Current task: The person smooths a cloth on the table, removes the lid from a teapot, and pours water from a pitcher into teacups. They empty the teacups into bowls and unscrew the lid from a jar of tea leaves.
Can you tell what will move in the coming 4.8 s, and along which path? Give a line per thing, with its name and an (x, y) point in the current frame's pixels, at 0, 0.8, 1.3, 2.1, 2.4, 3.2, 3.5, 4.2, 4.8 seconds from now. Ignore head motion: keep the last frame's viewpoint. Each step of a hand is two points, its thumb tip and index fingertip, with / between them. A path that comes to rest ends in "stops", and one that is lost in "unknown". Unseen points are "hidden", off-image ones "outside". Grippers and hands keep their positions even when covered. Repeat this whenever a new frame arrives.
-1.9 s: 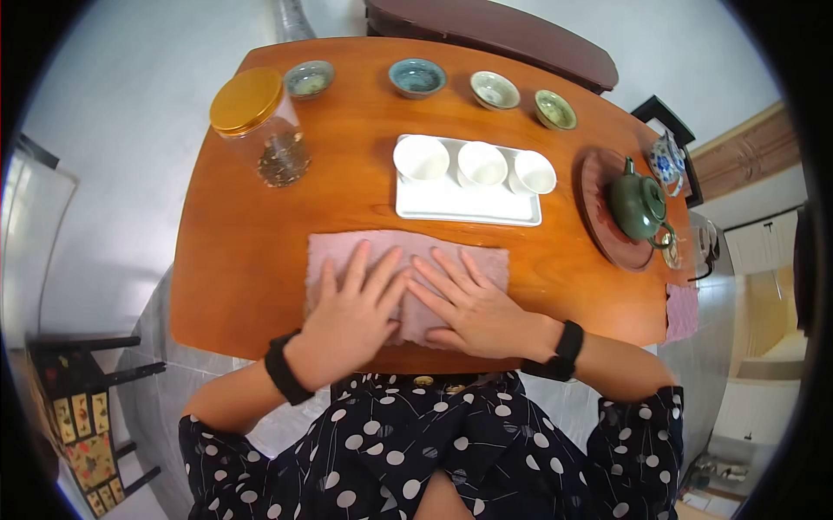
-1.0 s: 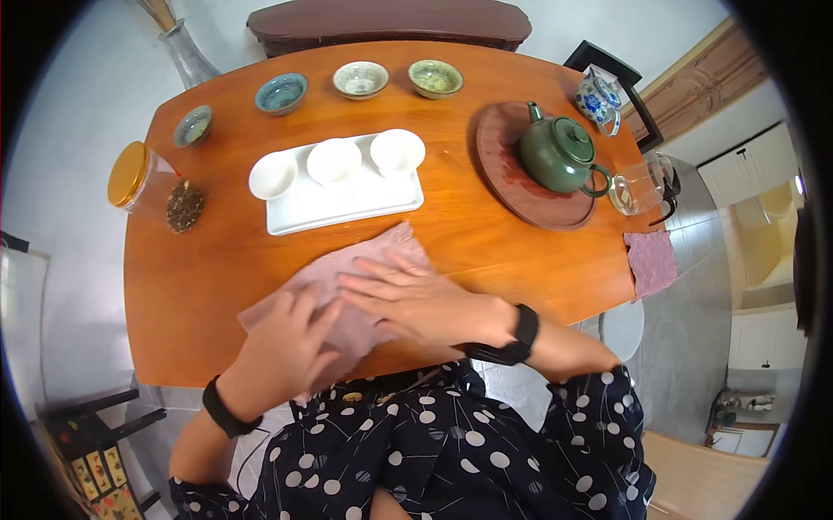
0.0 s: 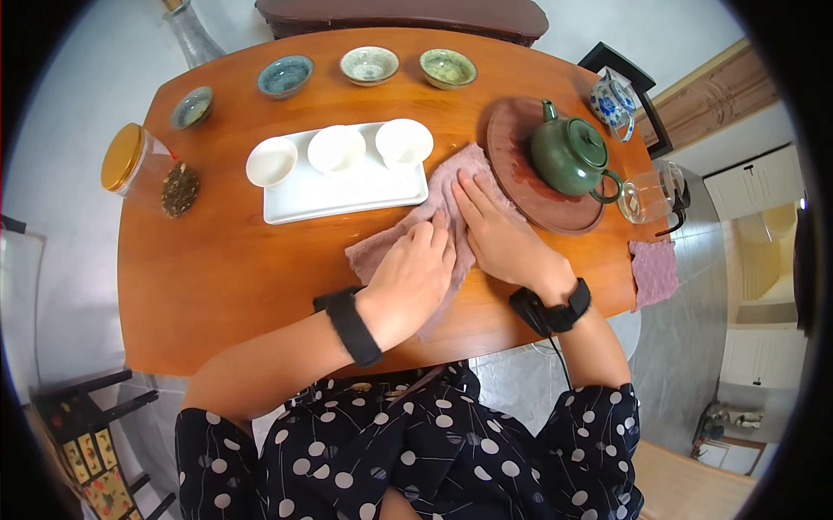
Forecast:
pink cloth: (440, 234) (264, 295) (231, 221) (216, 247) (237, 307) (425, 285) (389, 286) (343, 285) (341, 290)
left hand: (431, 270)/(445, 230) (260, 335)/(250, 291) (233, 225)/(222, 194) (211, 265)/(209, 221) (225, 347)/(229, 312) (406, 331)/(439, 294) (338, 317)/(358, 289) (286, 342)/(287, 294) (169, 230)/(188, 219)
right hand: (473, 230)/(457, 185) (296, 332)/(271, 296) (300, 386)/(228, 332) (333, 375)/(240, 315) (303, 372)/(251, 329) (482, 305)/(466, 265) (427, 302)/(400, 267) (385, 316)/(352, 268) (594, 137)/(604, 122)

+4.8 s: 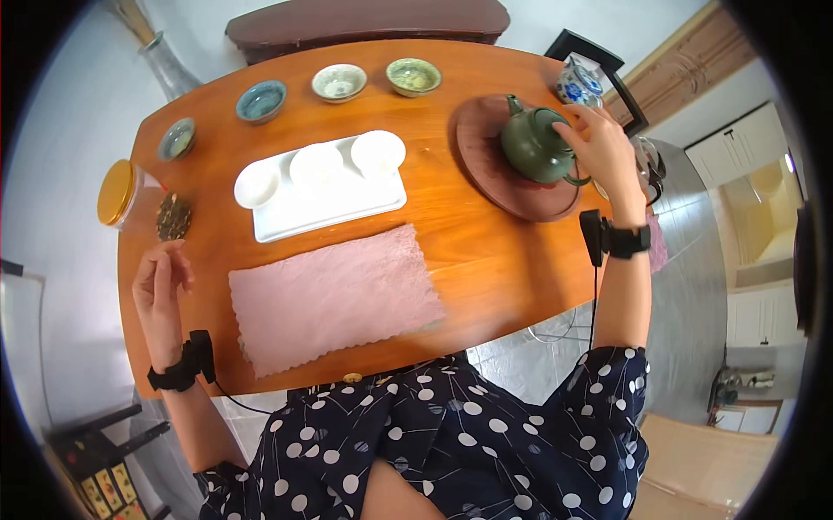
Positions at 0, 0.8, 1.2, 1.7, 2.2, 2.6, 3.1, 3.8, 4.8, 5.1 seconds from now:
green teapot lid: (552, 130) (552, 130) (574, 125) (580, 141) (579, 153) (579, 153) hidden hidden hidden hidden
glass pitcher with black handle: (644, 166) (644, 166) (644, 166) (644, 166) (644, 166) (626, 173) (656, 162) (442, 65) (361, 109) (379, 110)
left hand: (167, 259)/(184, 246) (147, 243)/(164, 222) (145, 243)/(163, 222) (143, 243)/(161, 223) (140, 246)/(160, 224) (143, 243)/(161, 222) (148, 241)/(165, 221) (153, 238)/(177, 215) stops
right hand: (560, 124)/(568, 108) (553, 127)/(561, 117) (579, 116)/(576, 117) (582, 133)/(590, 132) (603, 151)/(612, 141) (659, 184)/(647, 191) (698, 173)/(682, 184) outside/(438, 28) (262, 102)/(321, 95) (281, 97)/(342, 93)

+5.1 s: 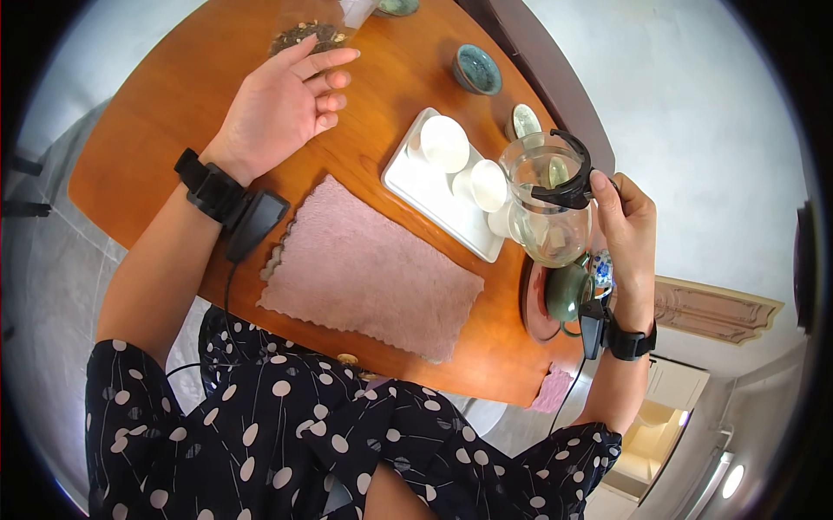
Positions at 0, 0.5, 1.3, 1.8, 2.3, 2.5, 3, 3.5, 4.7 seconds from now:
glass pitcher with black handle: (548, 196) (565, 226) (569, 268) (567, 277) (565, 271) (567, 268) (571, 253) (566, 205) (604, 349)
right hand: (590, 171)/(603, 214) (597, 206)/(595, 229) (596, 252)/(599, 281) (593, 267)/(585, 283) (595, 259)/(589, 280) (595, 258)/(584, 275) (598, 238)/(596, 264) (603, 181)/(597, 211) (611, 367)/(601, 361)

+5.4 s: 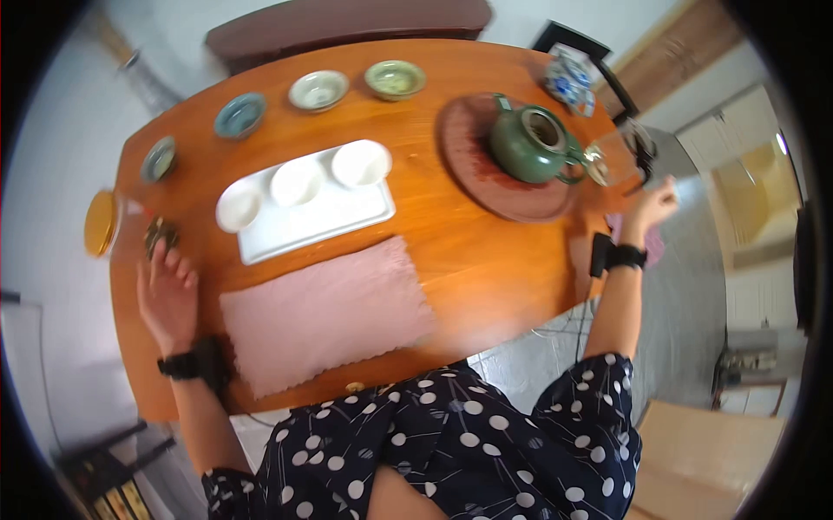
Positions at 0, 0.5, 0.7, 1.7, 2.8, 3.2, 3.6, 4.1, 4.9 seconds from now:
white teacup: (239, 205) (239, 205) (239, 205) (283, 179) (285, 180) (285, 180) (286, 180) (286, 180) (234, 180)
left hand: (140, 265)/(162, 240) (213, 251)/(203, 220) (254, 248)/(224, 206) (281, 204)/(279, 150) (290, 206)/(275, 160) (295, 202)/(274, 163) (302, 201)/(278, 162) (302, 203)/(279, 159) (254, 201)/(236, 166)
right hand: (668, 177)/(660, 186) (352, 348)/(311, 331) (344, 364)/(296, 345) stops

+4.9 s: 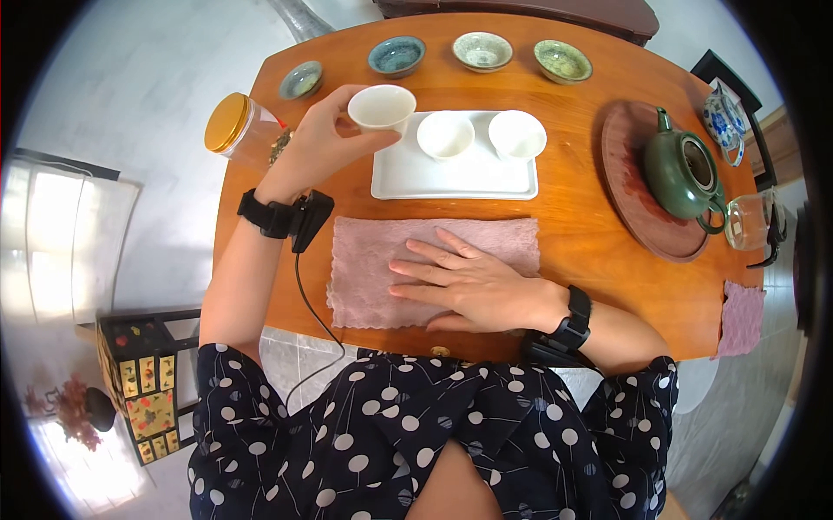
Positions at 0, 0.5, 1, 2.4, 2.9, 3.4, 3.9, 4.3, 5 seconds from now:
white teacup: (381, 112) (384, 140) (383, 140) hidden hidden hidden hidden hidden hidden
white teacup: (445, 136) (445, 136) (445, 136) (483, 113) (505, 123) stops
left hand: (398, 138)/(386, 100) (394, 164)/(382, 125) (394, 166)/(379, 123) (478, 137)/(488, 83) (493, 148)/(510, 102) (503, 145)/(517, 99) (507, 148)/(511, 101) (511, 147)/(509, 99) (517, 156)/(515, 97)

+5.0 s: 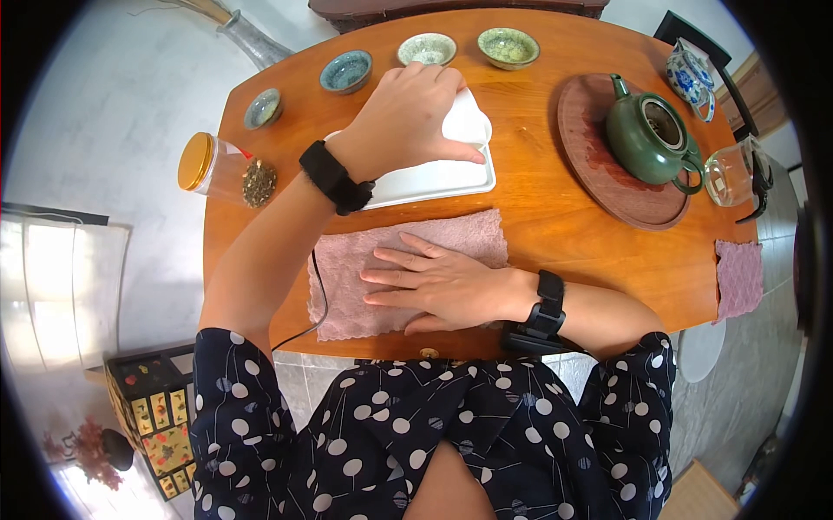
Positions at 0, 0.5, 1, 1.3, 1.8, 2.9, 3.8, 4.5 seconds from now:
white teacup: (459, 117) (414, 89) (402, 134) (395, 137) (398, 138) hidden (397, 146) (397, 146)
white teacup: (480, 131) (480, 131) (480, 131) (480, 131) (480, 131) (461, 131) (324, 62) (341, 66)
left hand: (466, 150)/(455, 92) (418, 119)/(408, 74) (393, 162)/(393, 115) (389, 166)/(387, 120) (395, 169)/(386, 122) (460, 163)/(450, 110) (330, 76)/(324, 43) (342, 84)/(335, 58)

